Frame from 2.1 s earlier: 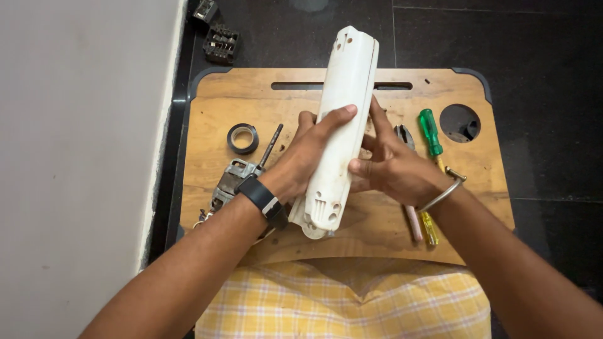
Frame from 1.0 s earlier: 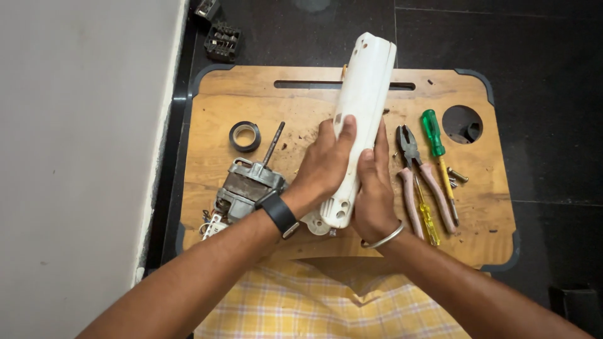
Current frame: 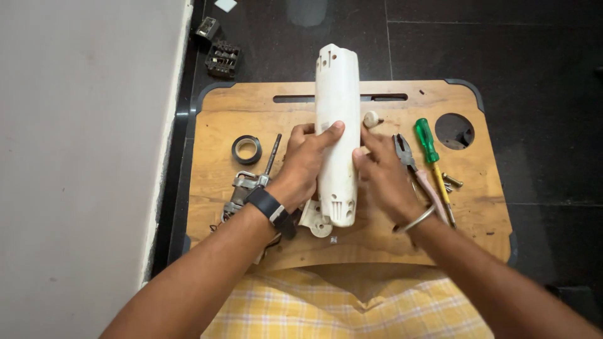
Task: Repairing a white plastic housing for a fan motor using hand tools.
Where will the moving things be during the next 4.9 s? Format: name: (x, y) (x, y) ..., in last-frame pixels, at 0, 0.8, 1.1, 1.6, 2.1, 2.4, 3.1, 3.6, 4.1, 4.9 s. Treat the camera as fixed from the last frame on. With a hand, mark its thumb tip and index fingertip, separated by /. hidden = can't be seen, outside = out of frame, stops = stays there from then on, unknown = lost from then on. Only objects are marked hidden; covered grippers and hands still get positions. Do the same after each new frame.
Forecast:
white plastic fan housing: (337, 135) (340, 163) (341, 163) (346, 164) (344, 166) (345, 165) (349, 155) (352, 149) (348, 147) (344, 146)
small metal screw: hidden hidden hidden hidden hidden hidden hidden (372, 202) (353, 218) hidden
left hand: (341, 123)/(324, 127) (356, 155)/(340, 139) (349, 147)/(326, 146) (352, 153)/(331, 146) (354, 158)/(319, 153) (354, 157)/(344, 160) (349, 152)/(337, 147) (351, 151)/(338, 144) (349, 148)/(335, 144) (342, 143)/(334, 141)
right hand: (360, 145)/(361, 119) (464, 130)/(466, 124) (475, 169)/(470, 163) (451, 193)/(448, 183) (451, 202)/(455, 195) (451, 200)/(454, 197) (433, 179)/(434, 171) (374, 204)/(374, 207) (359, 221)/(356, 217) (452, 149)/(453, 144)

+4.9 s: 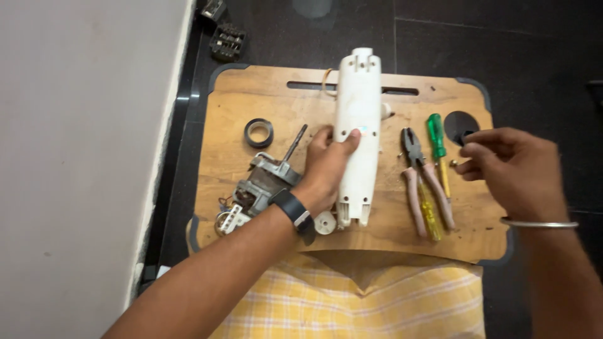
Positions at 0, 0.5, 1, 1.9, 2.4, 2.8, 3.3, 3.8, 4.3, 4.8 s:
small metal screw: hidden hidden hidden hidden hidden (399, 167) (350, 196) (348, 196) hidden hidden
right hand: (469, 145)/(469, 141) (436, 167)/(432, 160) (430, 160)/(422, 150) (429, 152)/(431, 152) (429, 149)/(425, 148) (405, 162)/(405, 157) (359, 200)/(355, 195) (354, 206)/(351, 198) (355, 207)/(355, 203) (410, 159)/(404, 151)

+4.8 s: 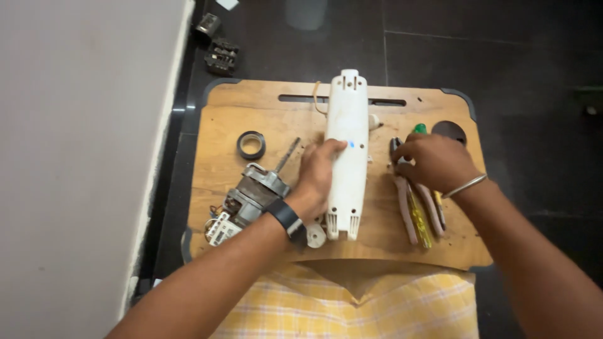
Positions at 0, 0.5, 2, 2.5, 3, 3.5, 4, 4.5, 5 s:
white plastic fan housing: (348, 153) (354, 160) (350, 165) (350, 168) (349, 166) (350, 167) (358, 163) (364, 155) (364, 161)
green-handled screwdriver: (421, 132) (423, 129) (427, 165) (416, 178) (412, 198) (424, 224) (416, 196) (427, 190) (427, 186)
left hand: (342, 141)/(339, 147) (347, 149)/(341, 156) (354, 162)/(327, 147) (355, 167)/(331, 149) (353, 202)/(377, 198) (341, 225)/(369, 208) (339, 222)/(373, 211) (407, 214)/(407, 208) (419, 207)/(415, 184)
right hand: (401, 169)/(396, 161) (393, 162)/(393, 157) (433, 153)/(475, 95) (419, 165)/(464, 119) (444, 190)/(439, 159) (450, 243)/(452, 209) (428, 203)/(426, 177) (445, 179)/(458, 160) (428, 187)/(445, 168)

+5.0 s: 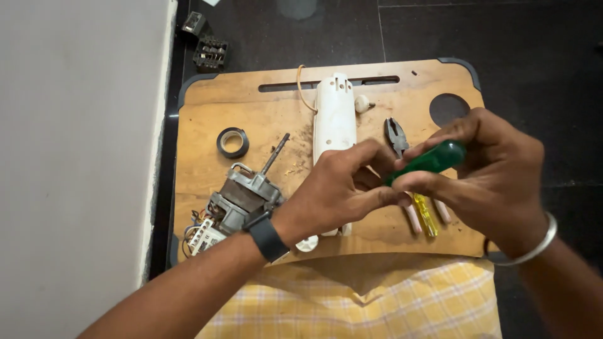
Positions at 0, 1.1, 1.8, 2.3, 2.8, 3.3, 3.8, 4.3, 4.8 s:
green-handled screwdriver: (407, 171) (401, 183) (407, 170) (406, 175) (411, 173) (410, 178) (414, 182) (417, 171) (414, 173)
left hand: (402, 196)/(398, 170) (386, 176)/(396, 177) (392, 179)/(401, 172) (389, 179)/(407, 175) (396, 181)/(408, 172) (399, 194)/(411, 174) (402, 198)/(414, 175) (408, 194)/(412, 170) (408, 193)/(412, 168)
right hand: (407, 172)/(426, 149) (429, 192)/(421, 160) (430, 174)/(422, 147) (443, 179)/(412, 151) (441, 192)/(421, 135) (414, 190)/(449, 166) (410, 191)/(446, 161) (422, 182)/(457, 157) (416, 162)/(461, 148)

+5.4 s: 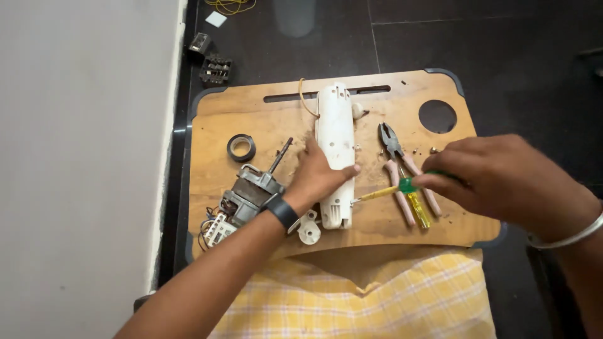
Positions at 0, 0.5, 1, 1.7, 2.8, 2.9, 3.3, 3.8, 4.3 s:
white plastic fan housing: (335, 153) (325, 141) (316, 134) (316, 132) (318, 133) stops
green-handled screwdriver: (408, 186) (405, 171) (402, 182) (412, 182) (414, 181) (413, 182) (415, 179) (415, 190) (416, 183)
left hand: (351, 165)/(312, 131) (346, 155)/(327, 143) (342, 148)/(305, 138) (341, 147)/(304, 136) (345, 150)/(311, 135) stops
right hand: (418, 193)/(426, 174) (445, 169)/(419, 151) (428, 184)/(413, 168) (415, 196)/(427, 185) (434, 180)/(426, 171) (428, 183)/(420, 169) (434, 198)/(431, 177) (429, 194)/(439, 191) (427, 195)/(428, 178)

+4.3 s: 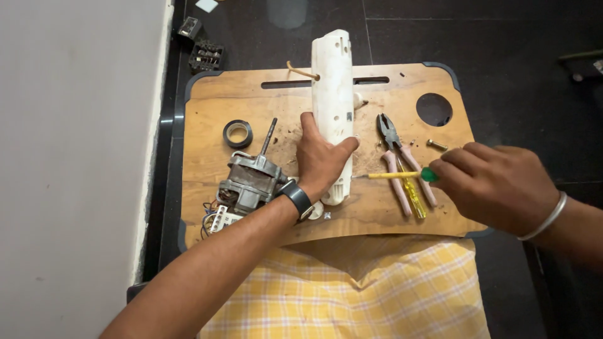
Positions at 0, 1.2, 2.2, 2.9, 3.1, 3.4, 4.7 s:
left hand: (352, 139)/(321, 121) (354, 137)/(318, 118) (353, 138)/(321, 117) (354, 139)/(323, 119) (354, 138)/(321, 115) (355, 139)/(324, 119) (359, 136)/(335, 118)
right hand: (434, 186)/(436, 170) (433, 185)/(428, 168) (431, 200)/(432, 189) (421, 172)/(431, 191) (423, 188)/(430, 172) (472, 219)/(467, 179) (423, 177)/(451, 166)

